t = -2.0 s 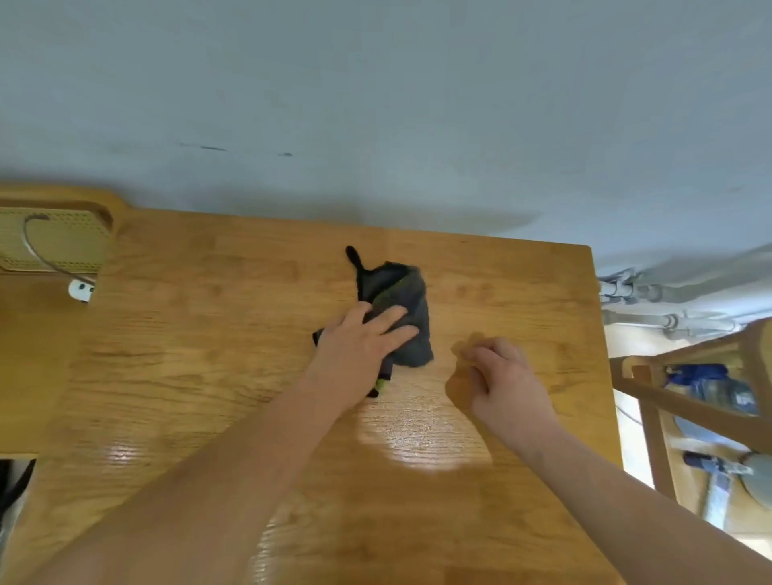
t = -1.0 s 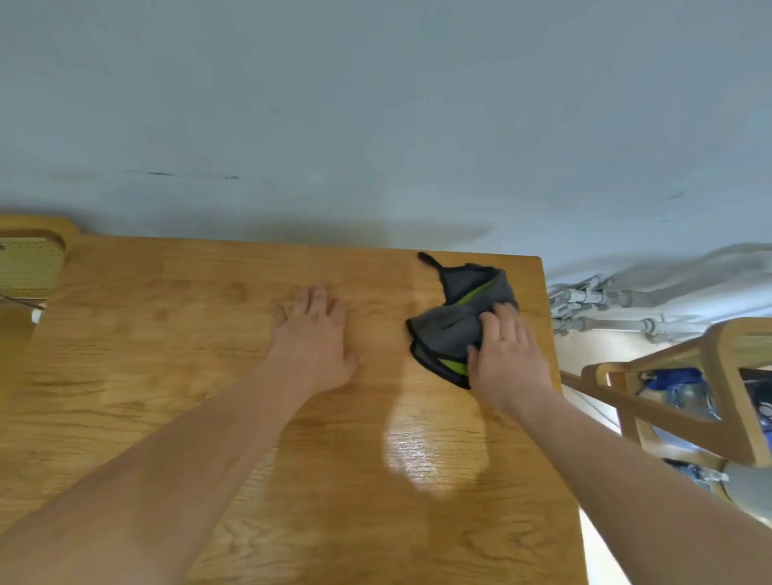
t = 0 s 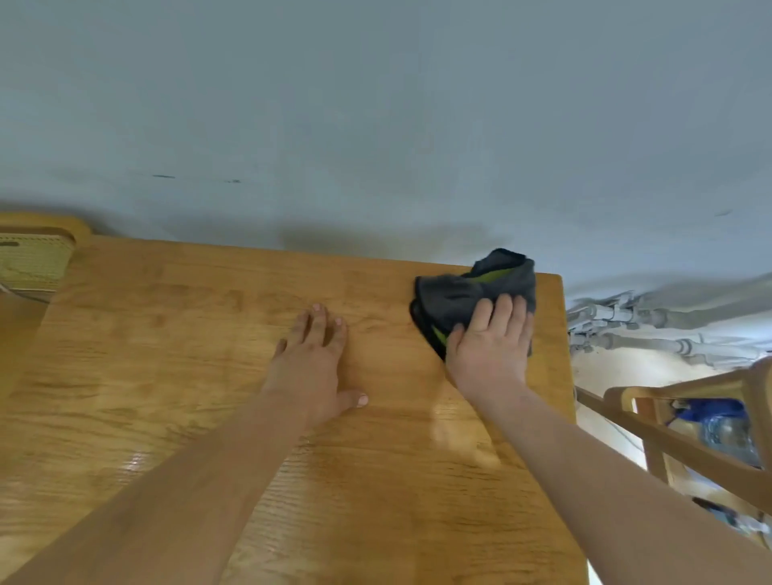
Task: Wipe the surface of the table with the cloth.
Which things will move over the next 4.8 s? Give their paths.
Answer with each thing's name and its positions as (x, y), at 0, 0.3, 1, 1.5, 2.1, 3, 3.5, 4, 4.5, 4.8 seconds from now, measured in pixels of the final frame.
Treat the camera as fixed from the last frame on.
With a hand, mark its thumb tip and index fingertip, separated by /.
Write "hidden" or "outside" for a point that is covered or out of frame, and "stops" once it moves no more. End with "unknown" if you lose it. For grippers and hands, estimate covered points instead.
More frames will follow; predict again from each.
dark gray and green cleaning cloth: (474, 302) (404, 315) (213, 304) (85, 284) (155, 388) outside outside outside (3, 556) (27, 550)
left hand: (368, 393)/(339, 310) (367, 394)/(341, 315) (102, 340)/(129, 312) outside/(18, 334) (99, 422)/(103, 402) outside outside outside outside (70, 579)/(95, 521)
right hand: (463, 331)/(489, 310) (390, 352)/(413, 326) (198, 331)/(233, 292) (67, 319)/(103, 277) (134, 448)/(158, 396) outside outside (1, 563)/(7, 516) (131, 525)/(100, 502) (151, 546)/(143, 525)

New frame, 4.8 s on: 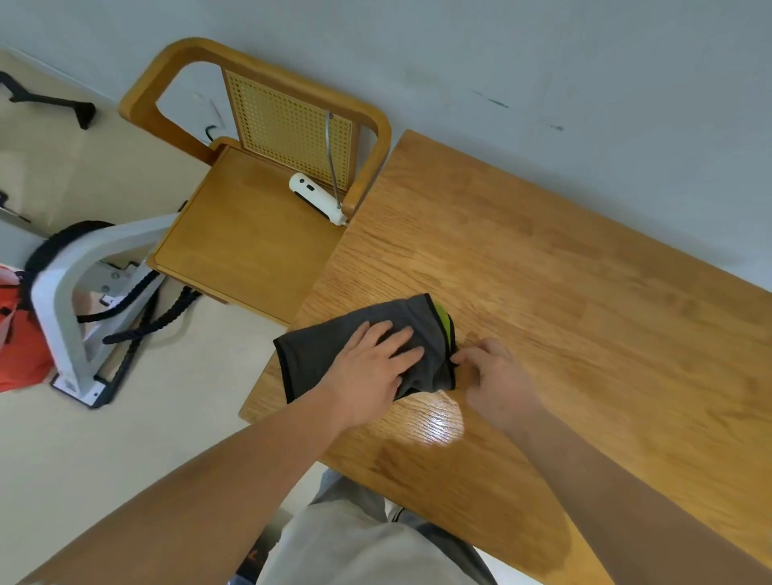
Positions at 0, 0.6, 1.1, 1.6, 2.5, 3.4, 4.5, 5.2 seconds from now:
dark gray and green cleaning cloth: (364, 347) (309, 361) (392, 422) (507, 474) (635, 533) (712, 561) (729, 453) (748, 389)
left hand: (395, 379)/(415, 347) (333, 379)/(319, 338) (403, 435)/(401, 390) (513, 496)/(531, 454) (600, 500)/(616, 469) (660, 477)/(679, 441) (660, 456)/(665, 406) (665, 402)/(666, 319)
right hand: (467, 378)/(452, 363) (417, 385)/(416, 363) (514, 478)/(513, 460) (586, 530)/(586, 500) (572, 527)/(617, 490) (709, 532)/(753, 528) (689, 450)/(714, 411) (708, 385)/(735, 350)

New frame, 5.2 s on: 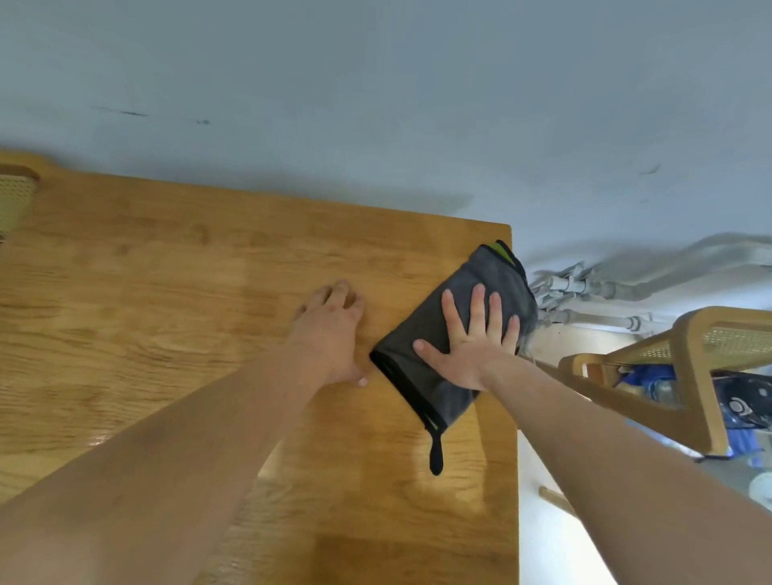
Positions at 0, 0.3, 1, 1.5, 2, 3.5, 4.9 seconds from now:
dark gray and green cleaning cloth: (458, 332) (458, 265) (420, 375) (306, 339) (337, 238) (267, 272) (215, 221)
left hand: (368, 380)/(360, 287) (369, 372)/(364, 282) (329, 405)/(344, 321) (259, 392)/(251, 325) (346, 273)/(356, 229) (193, 303)/(198, 235) (89, 313)/(94, 229)
right hand: (414, 343)/(446, 293) (428, 258)/(462, 222) (361, 403)/(389, 351) (258, 388)/(254, 323) (374, 304)/(370, 283) (204, 295)/(261, 254) (150, 207)/(239, 187)

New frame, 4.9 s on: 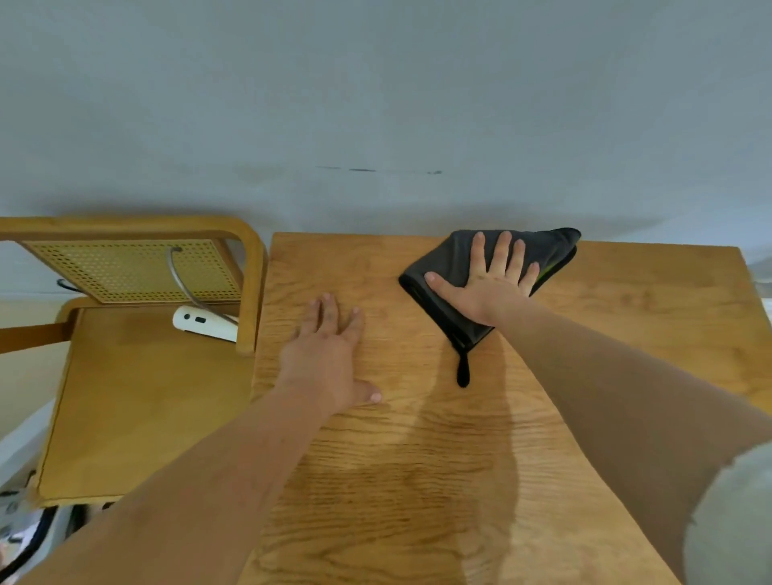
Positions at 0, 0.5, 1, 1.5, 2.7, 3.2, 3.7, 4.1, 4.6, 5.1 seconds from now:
dark gray and green cleaning cloth: (478, 277) (419, 398) (341, 382) (283, 433) (457, 290) (445, 461) outside outside outside outside
left hand: (385, 390)/(361, 299) (331, 440)/(338, 340) (216, 475)/(240, 473) (189, 468)/(205, 439) (309, 375)/(309, 328) (445, 497)/(418, 494) outside outside outside outside
right hand: (424, 271)/(479, 237) (352, 447)/(393, 380) (273, 431)/(324, 350) (224, 525)/(255, 425) (423, 307)/(442, 269) (437, 455)/(425, 483) outside outside outside outside/(232, 508)

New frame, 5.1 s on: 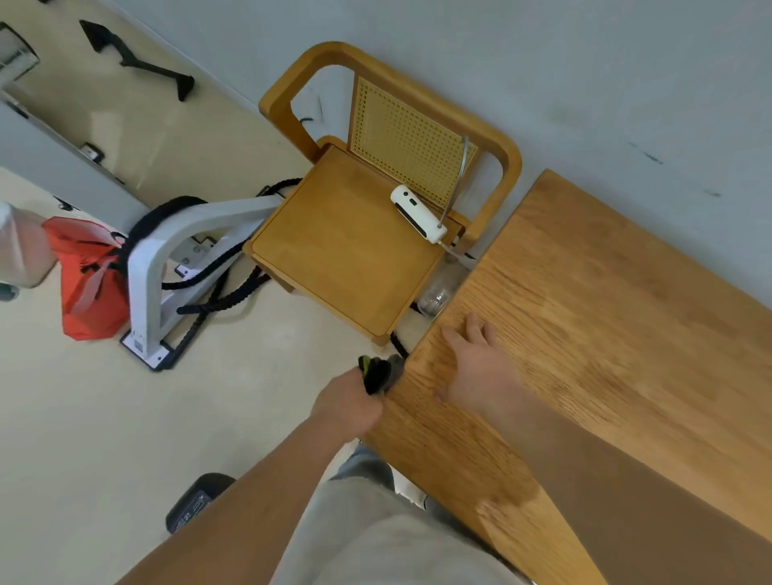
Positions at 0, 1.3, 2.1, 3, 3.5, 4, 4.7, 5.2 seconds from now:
dark gray and green cleaning cloth: (379, 375) (379, 373) (501, 227) (551, 164) (603, 193) (622, 206) (741, 266) (703, 242)
left hand: (378, 387)/(369, 393) (393, 368)/(383, 389) (519, 227)/(505, 246) (554, 176)/(531, 177) (606, 201)/(596, 190) (627, 213)/(615, 200) (747, 276)/(719, 275) (715, 248)/(682, 254)
right hand: (436, 396)/(446, 318) (466, 350)/(470, 301) (556, 293)/(589, 216) (558, 288)/(593, 213) (556, 291)/(589, 217) (570, 282)/(602, 217) (674, 328)/(717, 276) (680, 327)/(720, 271)

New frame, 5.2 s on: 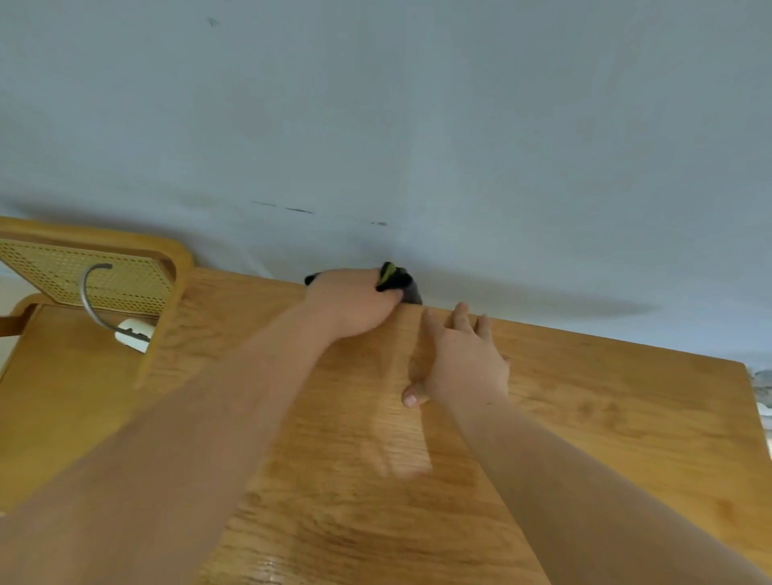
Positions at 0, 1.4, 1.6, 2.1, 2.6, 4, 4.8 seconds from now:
dark gray and green cleaning cloth: (391, 282) (579, 320) (624, 327) (638, 328) (742, 368) outside outside
left hand: (399, 287)/(384, 302) (588, 331)/(561, 332) (636, 336)/(600, 343) (656, 341)/(626, 335) outside/(763, 393) outside outside
right hand: (409, 400)/(431, 303) (676, 480)/(701, 377) (674, 476)/(697, 376) (668, 471)/(701, 376) outside outside outside

